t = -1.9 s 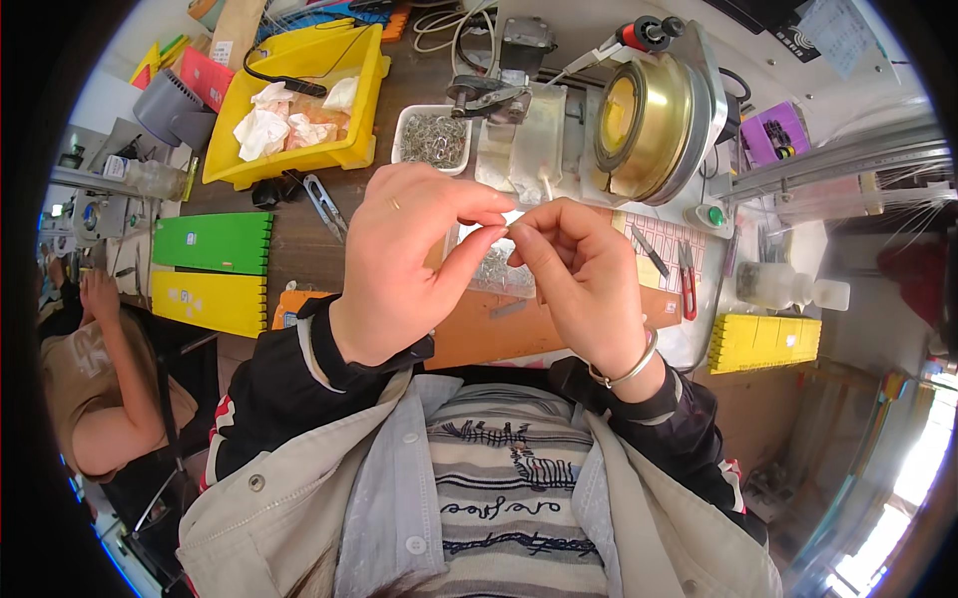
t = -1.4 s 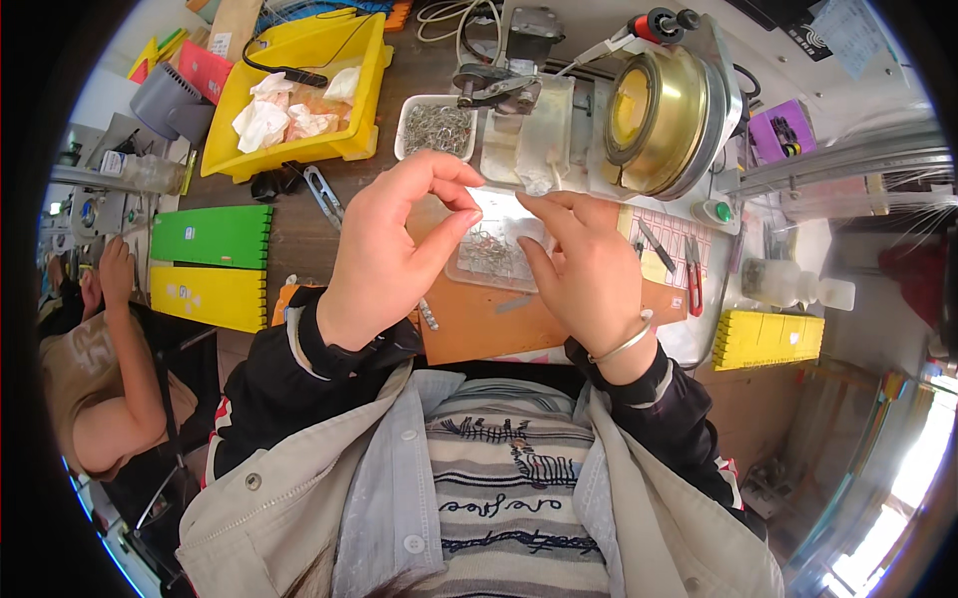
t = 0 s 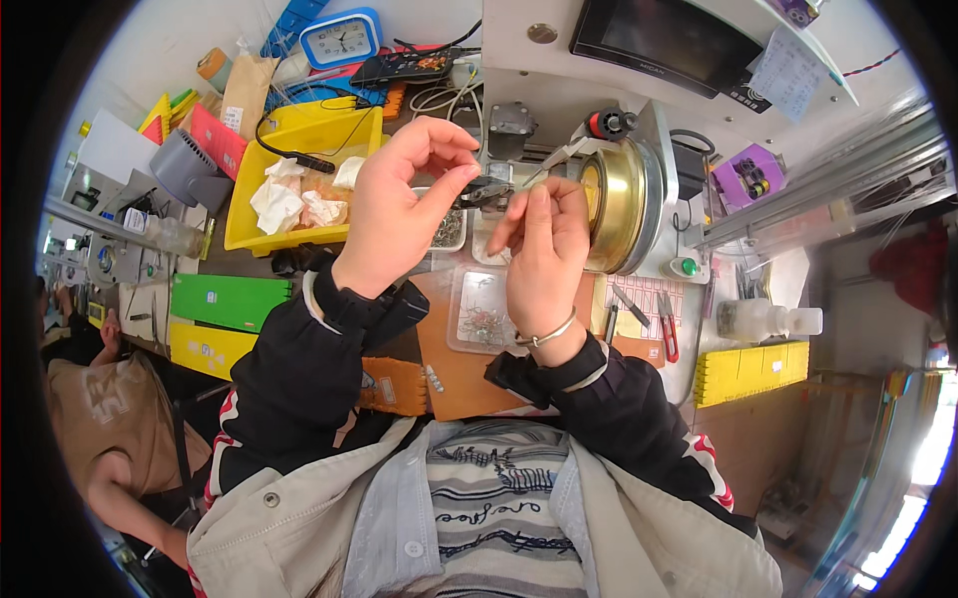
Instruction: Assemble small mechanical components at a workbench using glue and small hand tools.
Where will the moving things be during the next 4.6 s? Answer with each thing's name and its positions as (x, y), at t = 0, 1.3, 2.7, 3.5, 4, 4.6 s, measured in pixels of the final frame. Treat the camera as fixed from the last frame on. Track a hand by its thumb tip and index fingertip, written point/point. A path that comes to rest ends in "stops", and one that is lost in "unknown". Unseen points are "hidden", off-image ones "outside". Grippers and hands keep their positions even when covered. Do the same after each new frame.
small metal hook: (481, 163) (520, 181) hidden hidden hidden hidden
left hand: (470, 171)/(470, 149) (495, 186)/(514, 170) (453, 218)/(445, 142) (507, 280)/(526, 255) (574, 202)/(632, 147) (405, 202)/(445, 178)
right hand: (540, 187)/(539, 187) (516, 191)/(517, 195) (503, 261)/(503, 256) (649, 207)/(636, 201) (614, 206)/(609, 201) (669, 224)/(659, 223)

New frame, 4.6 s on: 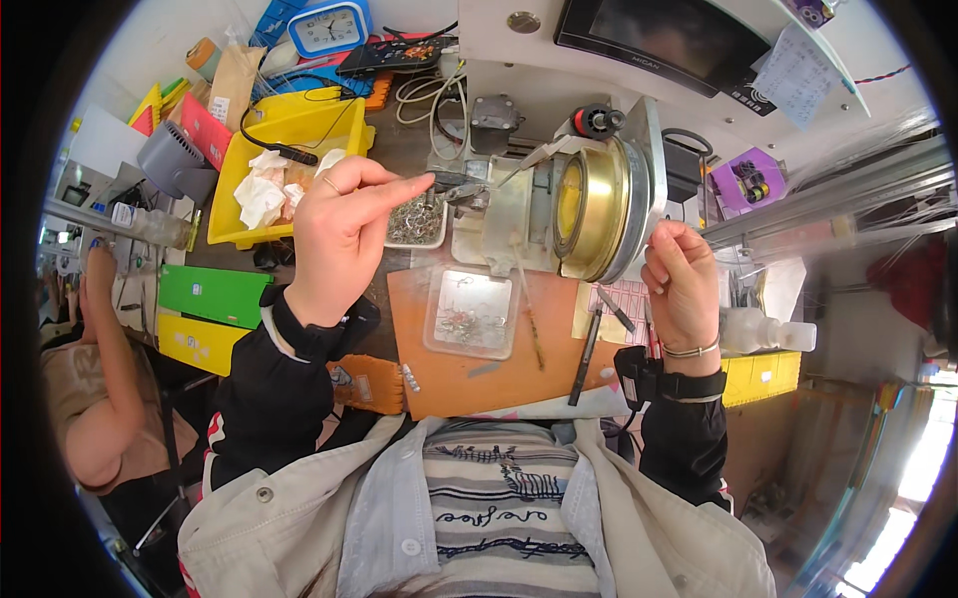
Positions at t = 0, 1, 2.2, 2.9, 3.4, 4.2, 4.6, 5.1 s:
left hand: (381, 199)/(421, 175) (405, 209)/(422, 195) (483, 255)/(482, 240) (501, 175)/(509, 163) (477, 277)/(496, 253) (486, 248)/(490, 248) stops
right hand: (661, 228)/(650, 225) (445, 302)/(444, 255) (518, 221)/(499, 221) (512, 186)/(512, 185) (506, 237)/(501, 255) (548, 326)/(532, 299) (529, 309)/(521, 287) (550, 326)/(536, 303)

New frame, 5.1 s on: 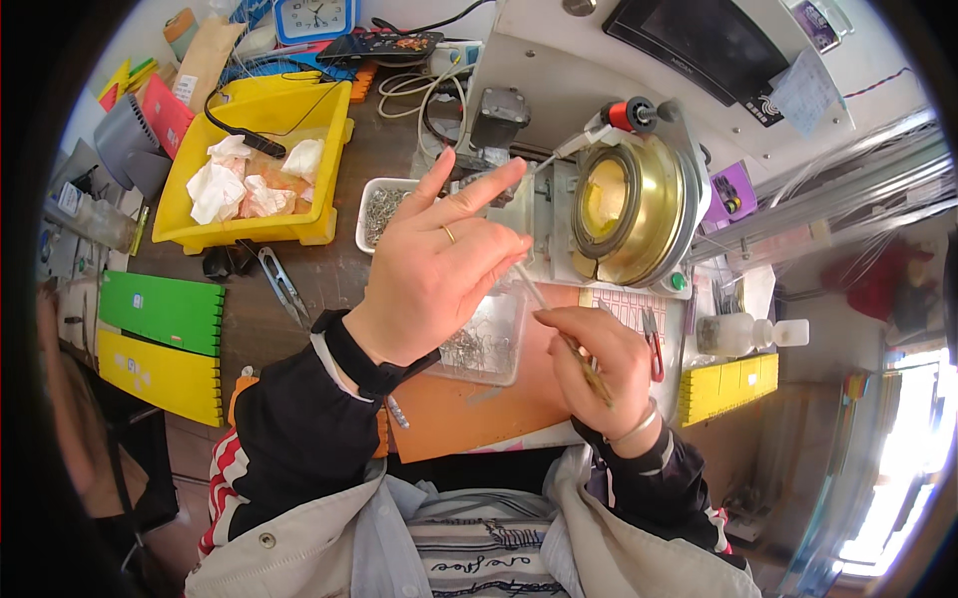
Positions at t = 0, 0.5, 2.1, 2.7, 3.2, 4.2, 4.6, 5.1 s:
thin white-tipped glue brush: (557, 324) (574, 268) (504, 343) stops
right hand: (561, 343)/(548, 316) (591, 312)/(574, 274) (616, 376)/(650, 327) (612, 378)/(641, 330) (614, 376)/(639, 330) stops

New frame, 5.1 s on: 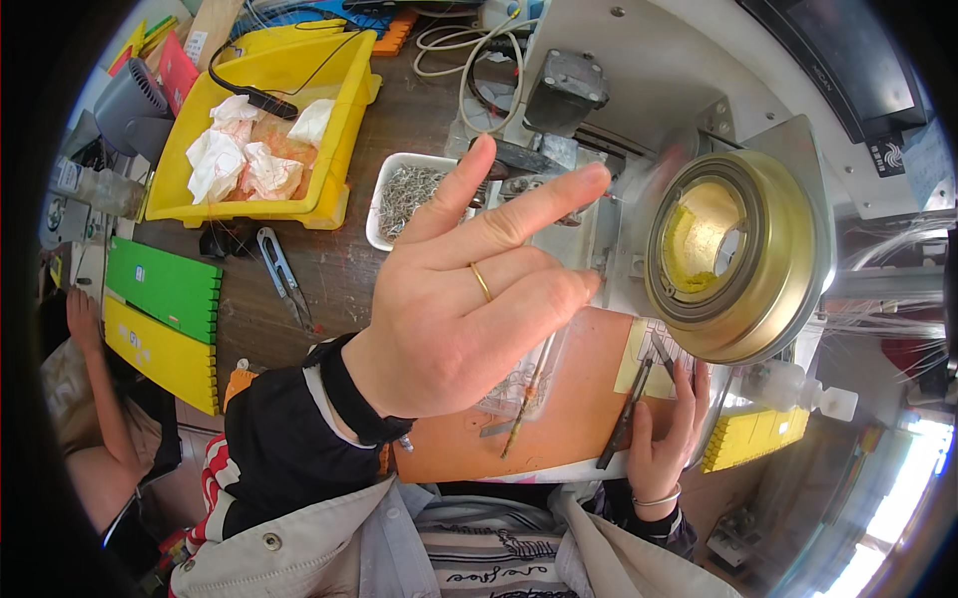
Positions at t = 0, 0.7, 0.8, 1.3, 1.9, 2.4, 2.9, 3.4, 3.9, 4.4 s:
black pen-shaped tool: (624, 413) (624, 413) (624, 413) (627, 409) (675, 423) (743, 469) (753, 477) (781, 492) (804, 461) hidden
left hand: (558, 293)/(566, 291) (561, 288)/(567, 287) (553, 288)/(564, 285) (544, 247)/(565, 252) (557, 251)/(571, 257) (550, 257)/(565, 269) (568, 271)/(567, 278) (560, 276)/(568, 280) (568, 321)/(591, 310) (565, 308)/(590, 300)
right hand: (648, 409)/(680, 367) (644, 407)/(678, 366) (645, 408)/(678, 367) (620, 415)/(641, 389) (652, 426)/(649, 403) (747, 462)/(745, 441) (760, 479)/(759, 447) (784, 498)/(794, 441) (758, 412)/(807, 384) (833, 560)/(851, 542)

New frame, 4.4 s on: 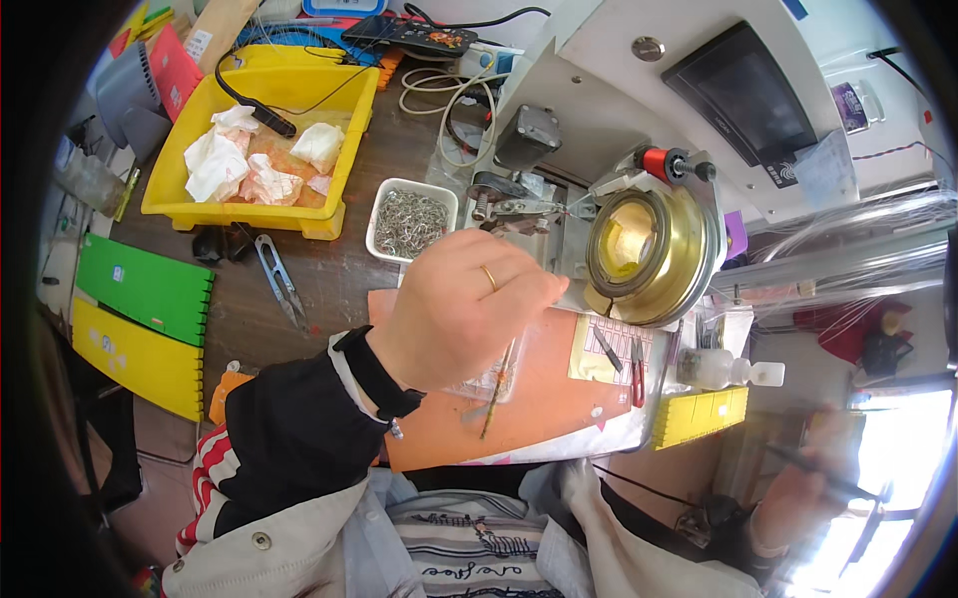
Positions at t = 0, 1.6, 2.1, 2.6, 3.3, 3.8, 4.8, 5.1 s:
black pen-shaped tool: (823, 475) hidden (808, 429) (667, 281) (661, 262) (831, 464) (557, 385) (557, 385)
red-handled thread snips: (638, 372) (638, 372) (638, 372) (638, 372) (638, 372) (638, 372) (670, 382) (694, 429)
left hand: (532, 298)/(552, 288) (493, 227)/(510, 216) (507, 265)/(526, 261) (534, 303)/(554, 283) (535, 302)/(555, 289) (535, 302)/(567, 285) (311, 150)/(309, 134) (483, 194)/(501, 154)
right hand: (792, 472)/(804, 457) (865, 451)/(873, 439) (815, 436)/(813, 387) (619, 262)/(632, 242) (615, 240)/(630, 225) (832, 463)/(832, 445) (679, 384)/(678, 361) (701, 432)/(677, 404)

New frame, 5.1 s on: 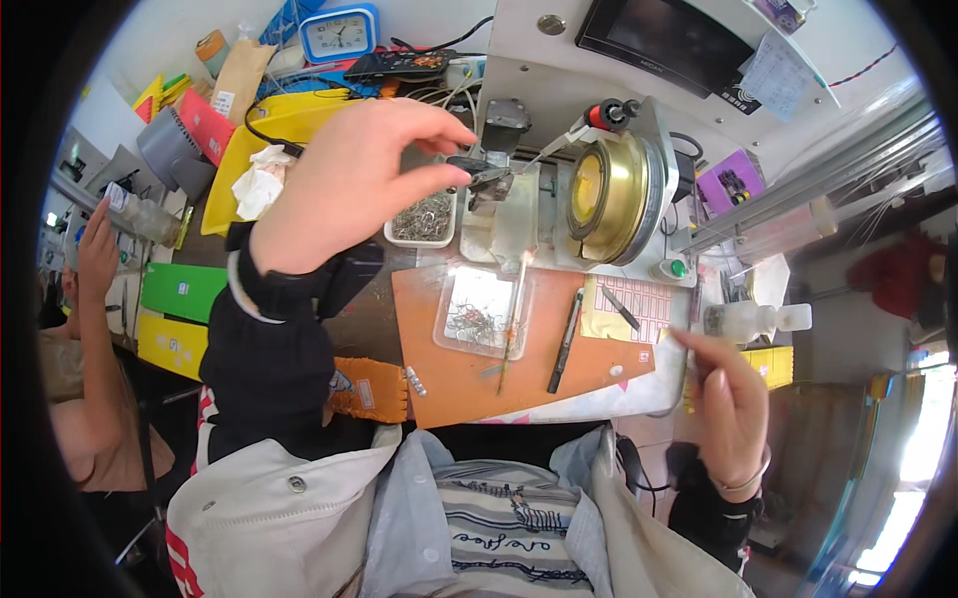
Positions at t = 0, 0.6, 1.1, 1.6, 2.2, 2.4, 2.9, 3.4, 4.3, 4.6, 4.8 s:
red-handled thread snips: (693, 368) (548, 245) (543, 231) (538, 236) (537, 236) (538, 238) (660, 332) (676, 347) stops
left hand: (451, 173)/(460, 141) (487, 180)/(480, 167) (511, 165)/(501, 166) unknown
right hand: (702, 372)/(677, 345) (572, 218)/(524, 246) (564, 204)/(525, 233) (561, 206)/(518, 241) (554, 209)/(531, 245) (553, 204)/(531, 244) (656, 330)/(644, 315) (647, 429)/(651, 369) (889, 320)/(854, 283) unknown

